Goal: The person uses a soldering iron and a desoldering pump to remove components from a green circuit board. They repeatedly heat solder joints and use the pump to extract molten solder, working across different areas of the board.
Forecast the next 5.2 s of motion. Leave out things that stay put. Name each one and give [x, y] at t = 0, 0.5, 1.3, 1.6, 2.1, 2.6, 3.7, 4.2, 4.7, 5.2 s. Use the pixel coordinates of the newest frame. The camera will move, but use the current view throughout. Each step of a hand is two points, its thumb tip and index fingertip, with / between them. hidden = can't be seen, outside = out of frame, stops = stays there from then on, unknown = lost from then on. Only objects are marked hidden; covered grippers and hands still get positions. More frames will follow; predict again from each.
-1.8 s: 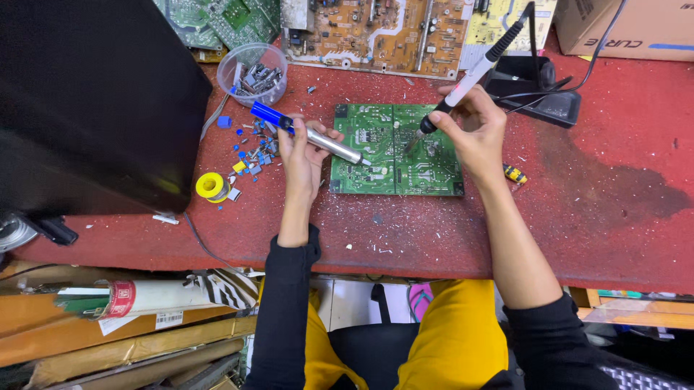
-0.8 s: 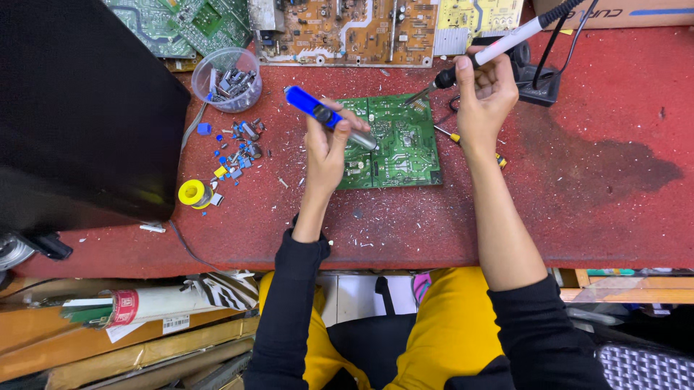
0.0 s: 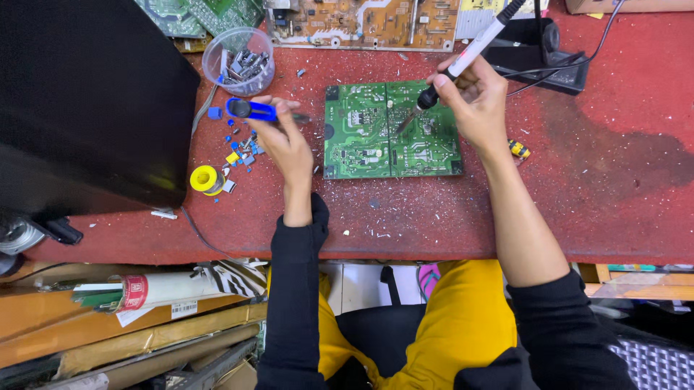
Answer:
white and black soldering iron: [463, 63] [458, 68] [438, 62] [440, 61] [443, 63] [452, 66] [508, 46] [505, 47] stops
blue and silver desoldering pump: [266, 113] [275, 112] [260, 124] [263, 125] [265, 118] [273, 113] [343, 121] [332, 128] [297, 132] [299, 128]
left hand: [278, 104]/[271, 101] [287, 106]/[280, 102] [229, 116]/[255, 117] [206, 130]/[261, 135] [246, 112]/[237, 109] [290, 110]/[268, 89] [352, 130]/[350, 115] [351, 127]/[350, 111] [302, 141]/[308, 134] [315, 119]/[287, 116]
right hand: [435, 76]/[441, 70] [436, 75]/[441, 70] [425, 87]/[431, 53] [426, 84]/[434, 55] [423, 84]/[430, 56] [422, 88]/[442, 70] [486, 48]/[500, 41] [481, 49]/[495, 45] stops

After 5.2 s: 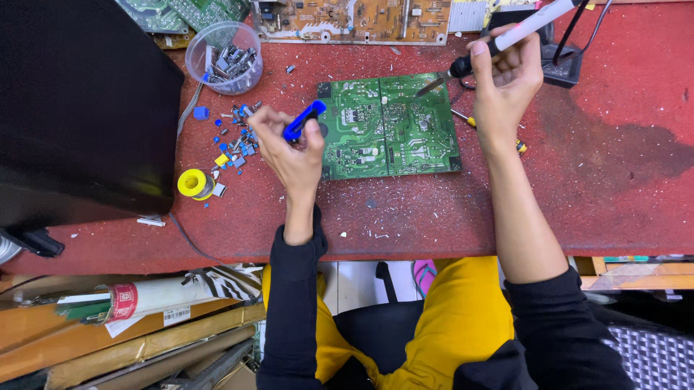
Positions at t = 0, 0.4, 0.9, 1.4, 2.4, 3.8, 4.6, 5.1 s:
white and black soldering iron: [503, 41] [506, 41] [522, 36] [551, 49] [587, 52] [503, 173] [499, 173] [497, 176]
blue and silver desoldering pump: [293, 129] [281, 123] [294, 125] [308, 138] [301, 144] [308, 143] stops
green circuit board with black corners: [386, 126] [386, 126] [386, 126] [386, 126] [385, 111] [381, 123] stops
left hand: [309, 119]/[279, 116] [286, 123]/[276, 135] [312, 118]/[296, 114] [324, 134]/[311, 128] [314, 114]/[307, 117] [324, 131]/[309, 128] stops
right hand: [479, 41]/[497, 37] [479, 43]/[497, 40] [493, 37]/[523, 18] [529, 29]/[545, 39] [577, 29]/[575, 34] [480, 159]/[491, 146] [474, 158]/[480, 149] [473, 161]/[478, 153]

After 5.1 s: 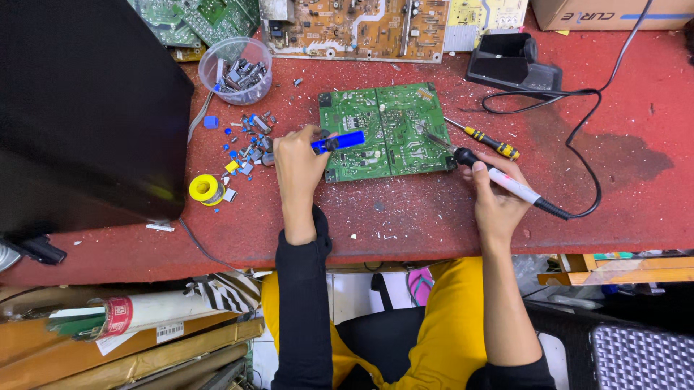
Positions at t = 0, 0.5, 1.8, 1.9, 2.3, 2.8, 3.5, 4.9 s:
white and black soldering iron: [499, 177] [506, 172] [474, 196] [471, 196] [459, 202] [463, 201] [458, 202] [478, 194]
right hand: [476, 164]/[480, 156] [487, 159]/[489, 153] [453, 181]/[458, 175] [452, 181]/[455, 176] [441, 187]/[444, 185] [445, 186]/[448, 180] [442, 188]/[444, 185] [463, 176]/[469, 171]

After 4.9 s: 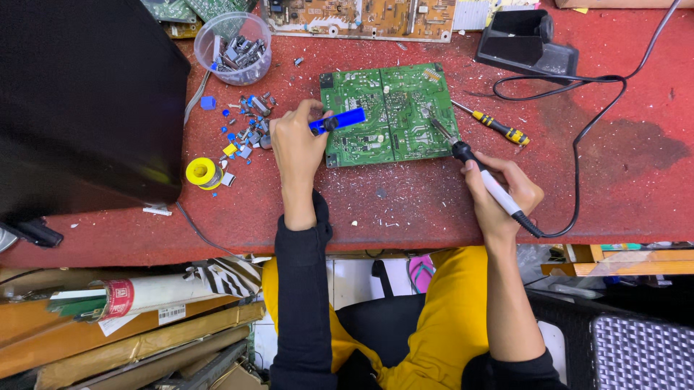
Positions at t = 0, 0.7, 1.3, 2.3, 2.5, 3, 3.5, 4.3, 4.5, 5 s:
white and black soldering iron: [486, 180] [471, 186] [470, 186] [470, 185] [483, 181] [476, 183] [478, 181] [514, 171] [530, 159] [576, 25]
left hand: [331, 112]/[321, 109] [331, 113]/[321, 109] [331, 112]/[321, 110] [332, 113]/[321, 110] [332, 113]/[321, 110] [331, 112]/[321, 110] [331, 113]/[321, 110] [333, 121]/[316, 102] [331, 128]/[319, 101] [326, 114]/[309, 83]
right hand: [471, 161]/[478, 155] [453, 169]/[459, 166] [454, 169]/[460, 164] [455, 168]/[462, 162] [469, 164]/[475, 160] [462, 166]/[469, 161] [464, 164]/[471, 159] [495, 153]/[509, 144] [507, 143]/[526, 131] [545, 18]/[557, 12]

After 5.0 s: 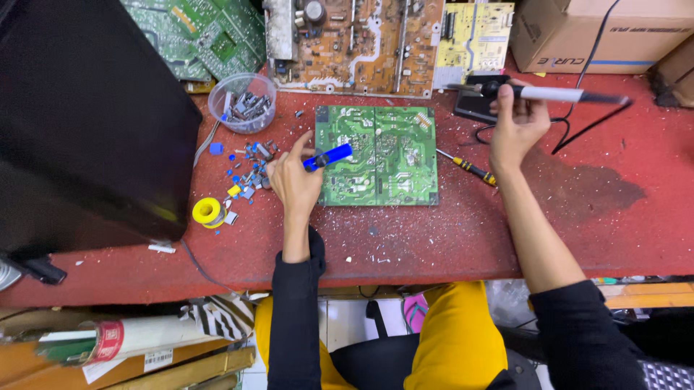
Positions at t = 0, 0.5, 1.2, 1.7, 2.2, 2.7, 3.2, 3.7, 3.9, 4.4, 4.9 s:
white and black soldering iron: [531, 93] [537, 111] [533, 111] [539, 106] [494, 113] stops
green circuit board with black corners: [376, 156] [377, 152] [380, 153] [376, 153] [368, 165] [370, 174] stops
left hand: [324, 161]/[310, 135] [322, 147]/[312, 132] [327, 148]/[311, 138] [323, 146]/[310, 138] [320, 162]/[308, 156] stops
right hand: [506, 87]/[515, 82] [518, 95]/[528, 88] [514, 98]/[517, 95] [521, 97]/[522, 94] [478, 109]/[478, 105] [479, 111]/[477, 113] [475, 114]/[474, 116] [474, 117]/[471, 117] [479, 116]/[475, 116] [476, 116]/[473, 117] [471, 113]/[472, 116]

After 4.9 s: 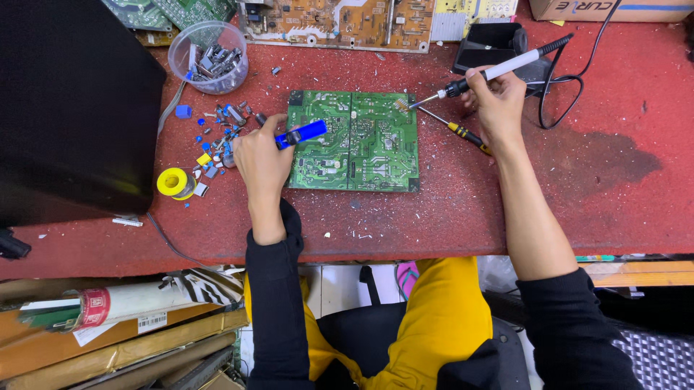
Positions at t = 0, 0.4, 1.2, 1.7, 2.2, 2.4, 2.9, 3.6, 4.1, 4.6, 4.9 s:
blue and silver desoldering pump: [282, 141] [282, 140] [282, 141] [282, 141] [278, 144] [263, 150] [243, 163] [216, 157] [215, 156] [216, 154] [217, 143]
left hand: [292, 132]/[285, 118] [294, 131]/[284, 118] [296, 130]/[285, 120] [296, 129]/[285, 120] [290, 125]/[274, 114] [280, 122]/[257, 110] [246, 136]/[216, 125] [202, 131]/[185, 138] [203, 128]/[199, 127] [210, 122]/[205, 127] [217, 120]/[198, 125]

